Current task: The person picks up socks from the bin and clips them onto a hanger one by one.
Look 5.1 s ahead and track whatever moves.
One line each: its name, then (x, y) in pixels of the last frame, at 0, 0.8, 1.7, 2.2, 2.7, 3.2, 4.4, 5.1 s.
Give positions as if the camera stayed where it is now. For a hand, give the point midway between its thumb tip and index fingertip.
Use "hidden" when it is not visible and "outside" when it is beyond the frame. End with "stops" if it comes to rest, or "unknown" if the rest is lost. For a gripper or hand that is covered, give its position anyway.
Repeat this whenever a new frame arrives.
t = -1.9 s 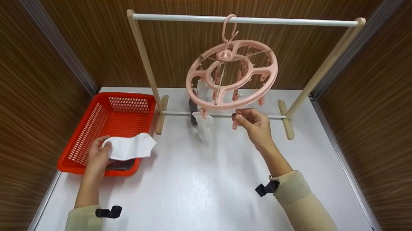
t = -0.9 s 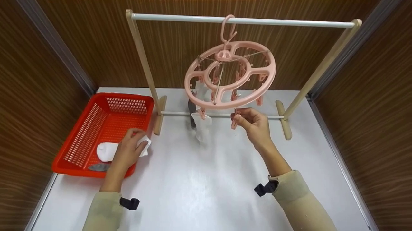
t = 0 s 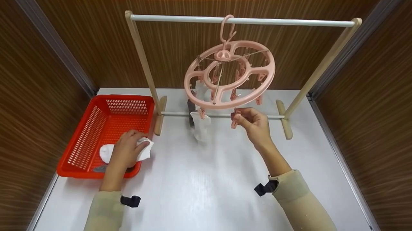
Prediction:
white sock: (144, 149) (150, 137) (175, 140) (193, 140) (207, 141) (214, 141) (218, 139) (221, 138)
left hand: (152, 138) (153, 119) (175, 119) (192, 125) (206, 125) (214, 126) (220, 123) (221, 122)

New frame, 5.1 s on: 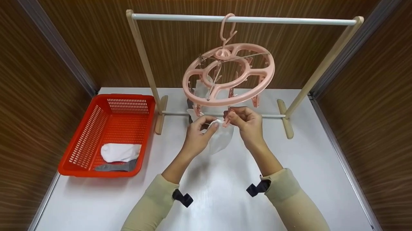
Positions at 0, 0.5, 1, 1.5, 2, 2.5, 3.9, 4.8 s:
white sock: (220, 137) (219, 135) (222, 133) (223, 133) (224, 135) (203, 133) stops
left hand: (222, 121) (221, 121) (217, 118) (225, 104) (225, 102) (223, 103) (215, 104) (231, 104)
right hand: (232, 110) (231, 111) (230, 111) (229, 111) (230, 112) (232, 113) (256, 95) (244, 102)

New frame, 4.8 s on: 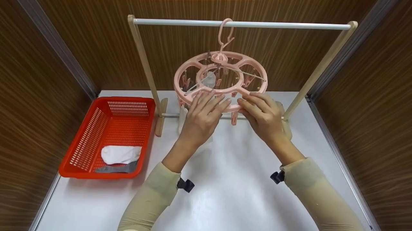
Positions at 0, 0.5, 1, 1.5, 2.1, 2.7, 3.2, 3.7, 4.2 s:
left hand: (229, 105) (227, 107) (224, 106) (223, 108) (221, 107) (219, 106) (200, 112) (149, 122) (137, 145)
right hand: (242, 103) (237, 107) (237, 117) (227, 114) (226, 117) (229, 114) stops

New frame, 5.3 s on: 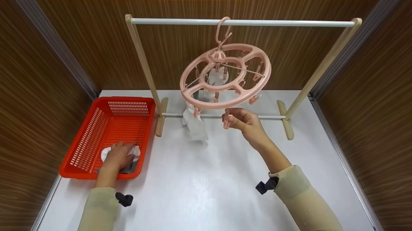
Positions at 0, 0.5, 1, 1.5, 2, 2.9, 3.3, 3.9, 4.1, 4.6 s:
white sock: (122, 154) (131, 155) (133, 144) (143, 134) (155, 137) (186, 143) (195, 142) (203, 139) (204, 138) (206, 141)
left hand: (139, 148) (138, 147) (134, 133) (139, 124) (152, 123) (186, 129) (194, 127) (204, 126) (206, 125) (210, 125)

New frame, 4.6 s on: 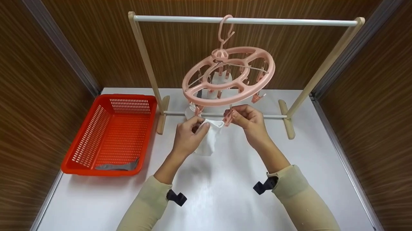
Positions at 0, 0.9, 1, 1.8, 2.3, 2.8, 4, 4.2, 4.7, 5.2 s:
white sock: (209, 137) (214, 136) (215, 136) (217, 133) (215, 135) (215, 133) (222, 129) (219, 132) stops
left hand: (211, 123) (221, 124) (222, 124) (225, 121) (224, 122) (218, 116) (222, 100) (220, 100) (217, 101) (213, 102)
right hand: (235, 110) (235, 109) (235, 109) (236, 108) (234, 109) (232, 109) (235, 111) (250, 104) (268, 81) (262, 89)

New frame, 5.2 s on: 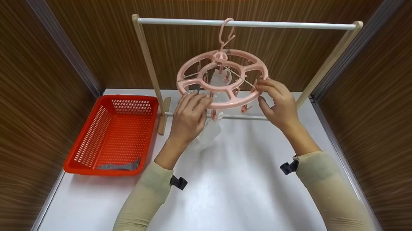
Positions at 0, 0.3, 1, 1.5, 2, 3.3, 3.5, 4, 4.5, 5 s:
left hand: (213, 103) (213, 104) (221, 105) (222, 104) (220, 103) (221, 104) (220, 103) (219, 102) (217, 103) (191, 107)
right hand: (262, 90) (257, 95) (244, 102) (239, 105) (236, 106) (225, 111) stops

